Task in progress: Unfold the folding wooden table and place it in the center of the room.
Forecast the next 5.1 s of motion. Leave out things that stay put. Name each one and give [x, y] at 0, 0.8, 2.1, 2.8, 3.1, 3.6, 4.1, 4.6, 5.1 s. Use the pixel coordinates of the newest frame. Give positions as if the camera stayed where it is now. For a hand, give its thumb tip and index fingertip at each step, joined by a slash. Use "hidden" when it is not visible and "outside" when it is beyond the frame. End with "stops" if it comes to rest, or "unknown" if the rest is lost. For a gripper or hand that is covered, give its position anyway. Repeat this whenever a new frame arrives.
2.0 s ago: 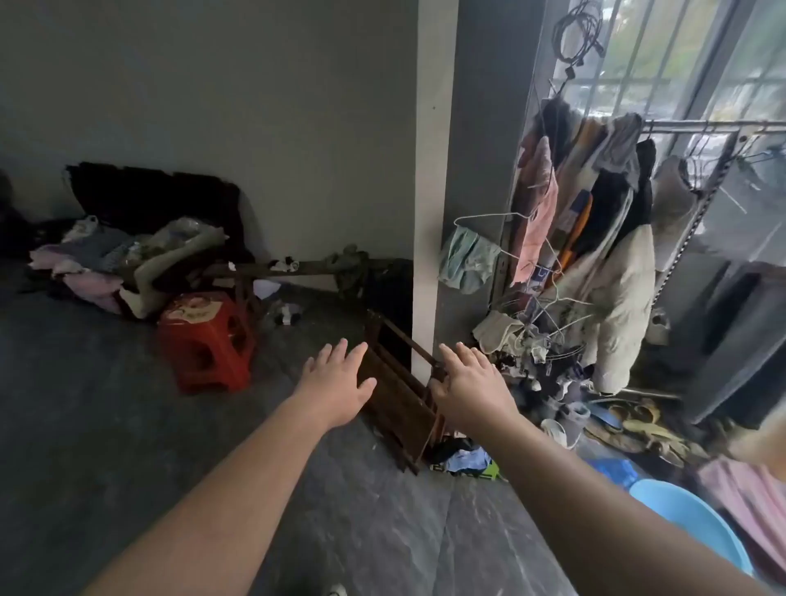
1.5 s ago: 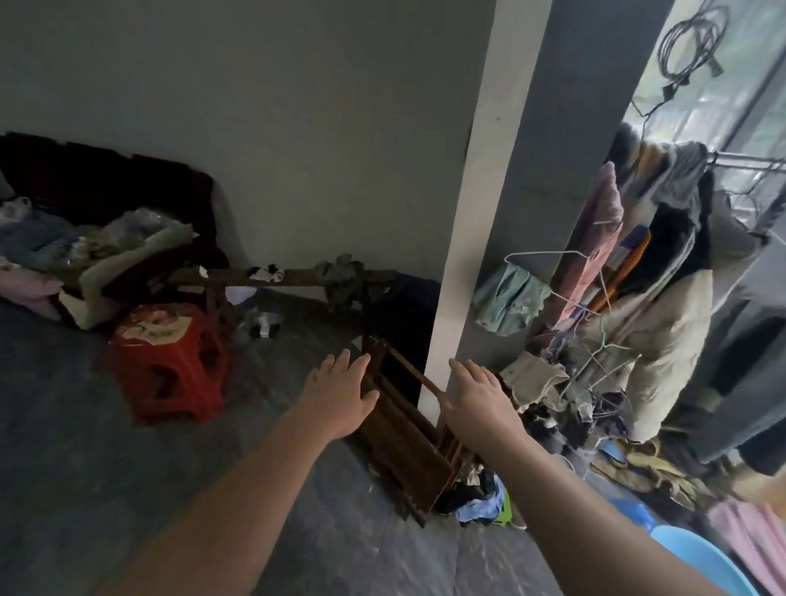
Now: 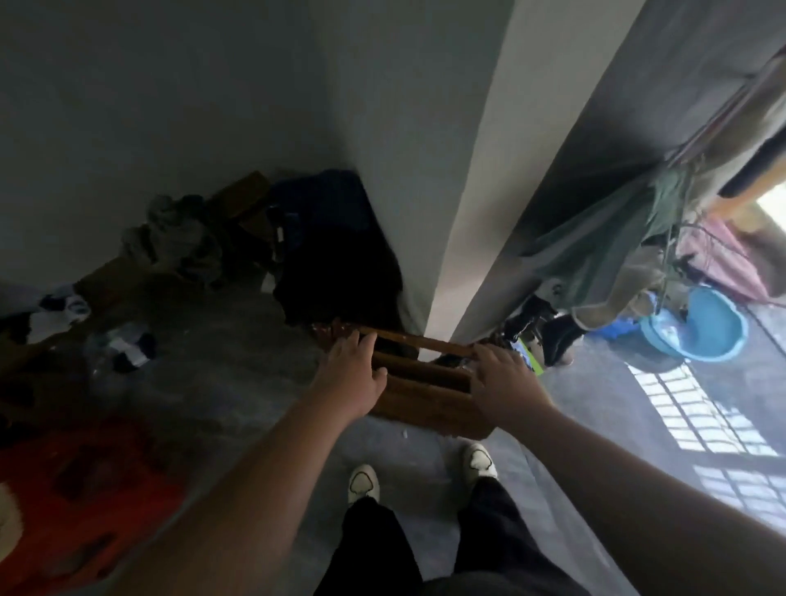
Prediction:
folding wooden table: [420, 383] [427, 375] [378, 443] [357, 544] outside outside outside outside outside
left hand: [386, 365]/[371, 328] [394, 346]/[400, 324] [349, 447]/[348, 437] outside outside outside outside outside outside
right hand: [475, 377]/[473, 348] [458, 363]/[456, 343] [384, 470]/[388, 448] outside outside outside outside outside outside

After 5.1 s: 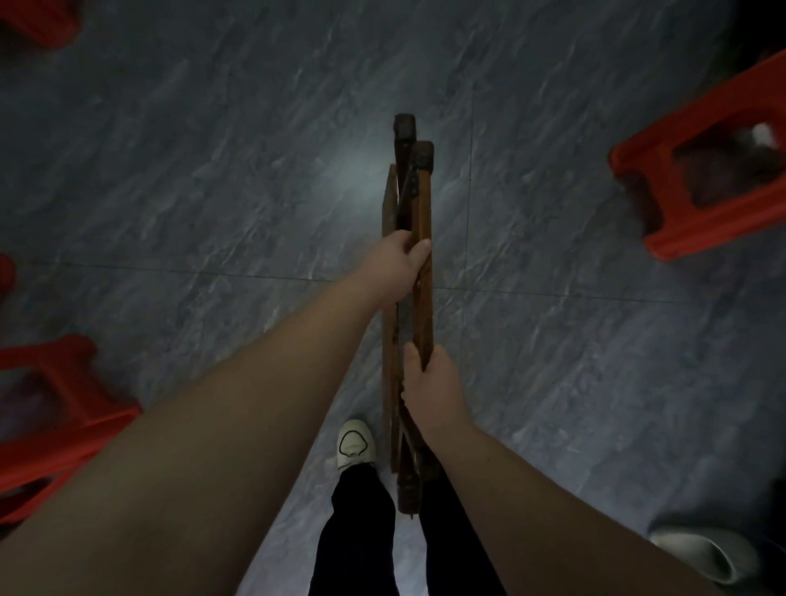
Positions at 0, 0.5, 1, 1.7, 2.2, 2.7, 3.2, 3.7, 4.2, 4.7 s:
folding wooden table: [409, 313] [412, 301] [410, 277] [410, 277] [410, 277] [419, 284] [422, 282] [421, 277] [422, 263] [414, 257]
left hand: [430, 239]/[425, 245] [381, 361]/[380, 318] [357, 536]/[351, 475] outside [388, 527]/[376, 486] [412, 457]/[400, 423] [399, 454]/[382, 421] [344, 460]/[337, 430] [287, 477]/[290, 437] [249, 493]/[264, 440]
right hand: [407, 341]/[403, 359] [431, 379]/[435, 360] [483, 531]/[498, 474] outside [454, 531]/[467, 491] [413, 458]/[430, 423] [429, 453]/[446, 424] [489, 466]/[496, 436] [546, 486]/[537, 449] [560, 494]/[541, 453]

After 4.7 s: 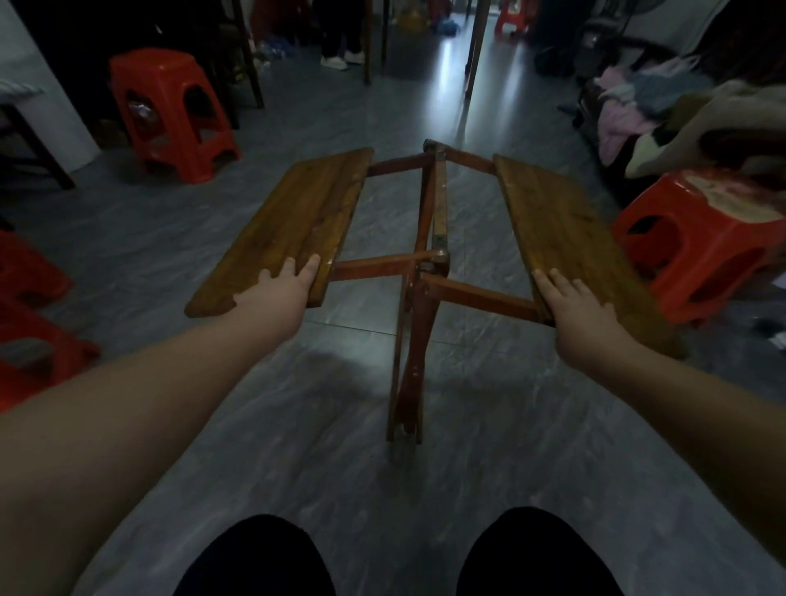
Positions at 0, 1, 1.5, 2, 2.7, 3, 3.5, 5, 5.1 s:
folding wooden table: [430, 240] [438, 208] [463, 230] [481, 249] [482, 273] [475, 287] [474, 292] [470, 305] [470, 305]
left hand: [280, 317]/[317, 254] [337, 298]/[363, 216] [382, 315]/[405, 241] [403, 317]/[432, 256] [415, 352]/[440, 294] [423, 384]/[443, 322] [425, 395]/[445, 335] [455, 415]/[459, 358] [457, 414]/[461, 359]
right hand: [566, 328]/[539, 267] [511, 293]/[488, 231] [501, 321]/[497, 258] [519, 341]/[512, 276] [506, 372]/[510, 309] [485, 395]/[497, 333] [484, 403]/[494, 343] [469, 414]/[480, 356] [473, 417]/[481, 355]

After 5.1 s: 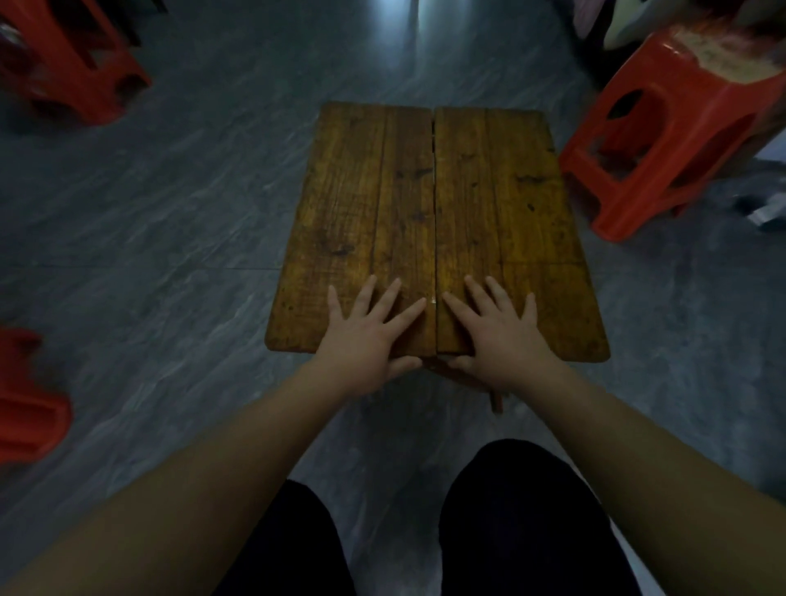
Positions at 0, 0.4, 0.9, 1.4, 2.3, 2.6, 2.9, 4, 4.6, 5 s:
folding wooden table: [436, 226] [435, 225] [436, 220] [433, 224] [429, 221] [431, 220] [435, 208] [426, 166] [422, 151] [423, 146]
left hand: [425, 355]/[424, 293] [423, 350]/[423, 293] [426, 339]/[425, 283] [427, 344]/[422, 285] [418, 343]/[426, 265] [418, 342]/[425, 263] [428, 321]/[432, 243] [414, 249]/[425, 184] [415, 227]/[419, 167] [411, 220]/[418, 160]
right hand: [444, 353]/[447, 284] [462, 354]/[447, 287] [466, 345]/[449, 280] [453, 348]/[449, 285] [473, 341]/[457, 266] [476, 340]/[456, 264] [487, 321]/[463, 250] [471, 247]/[452, 189] [464, 228]/[446, 172] [463, 218]/[445, 162]

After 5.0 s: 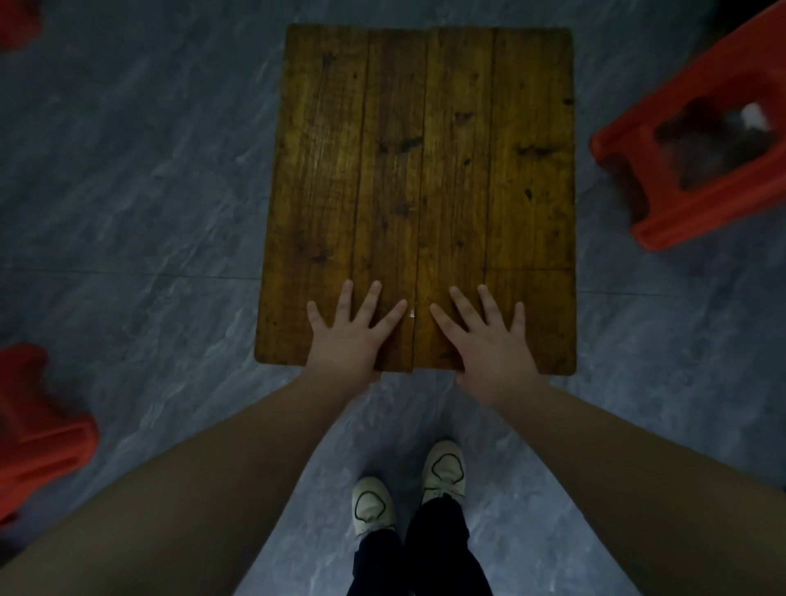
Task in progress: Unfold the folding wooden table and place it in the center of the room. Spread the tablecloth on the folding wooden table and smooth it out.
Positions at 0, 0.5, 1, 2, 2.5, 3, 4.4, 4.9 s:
left hand: [391, 369]/[403, 293] [392, 363]/[401, 285] [403, 349]/[402, 292] [386, 242]/[379, 168] [380, 231]/[374, 169] outside unknown
right hand: [452, 368]/[436, 298] [446, 358]/[432, 290] [442, 347]/[436, 300] [447, 230]/[468, 167] [457, 227]/[469, 174] outside unknown

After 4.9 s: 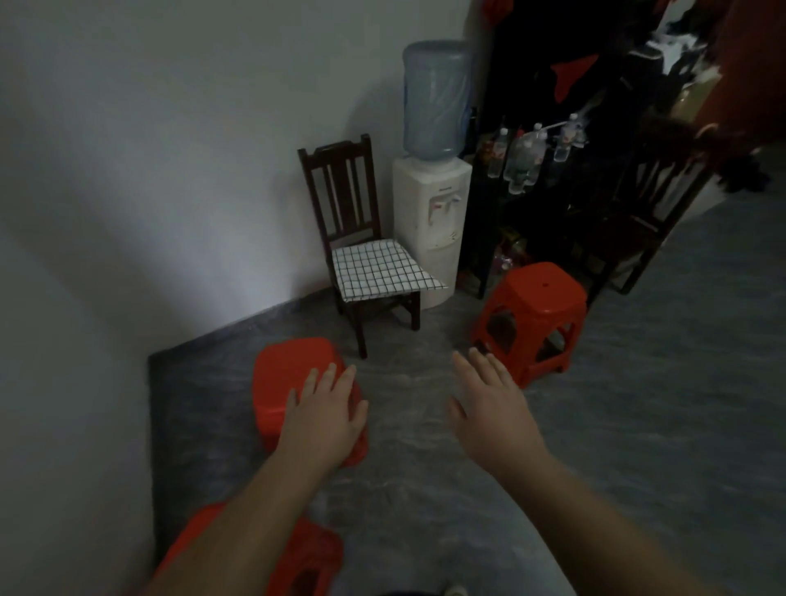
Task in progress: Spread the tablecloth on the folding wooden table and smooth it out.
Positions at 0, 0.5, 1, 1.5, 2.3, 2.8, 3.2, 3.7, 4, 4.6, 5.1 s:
white checkered tablecloth: [379, 269] [379, 269] [379, 269] [379, 269] [376, 267] [392, 215] [438, 179] [608, 218] [750, 272] outside outside
left hand: [363, 398]/[350, 361] [374, 275]/[364, 258] [373, 251]/[369, 236] [382, 296]/[376, 273] [370, 277]/[372, 271] [369, 182]/[370, 184] [413, 125]/[416, 124] [603, 157]/[604, 161] [757, 205]/[759, 207] outside outside
right hand: [448, 395]/[459, 347] [414, 264]/[420, 241] [403, 245]/[408, 232] [398, 295]/[392, 274] [403, 276]/[394, 272] [407, 188]/[403, 188] [457, 136]/[451, 134] [665, 182]/[657, 180] outside outside outside

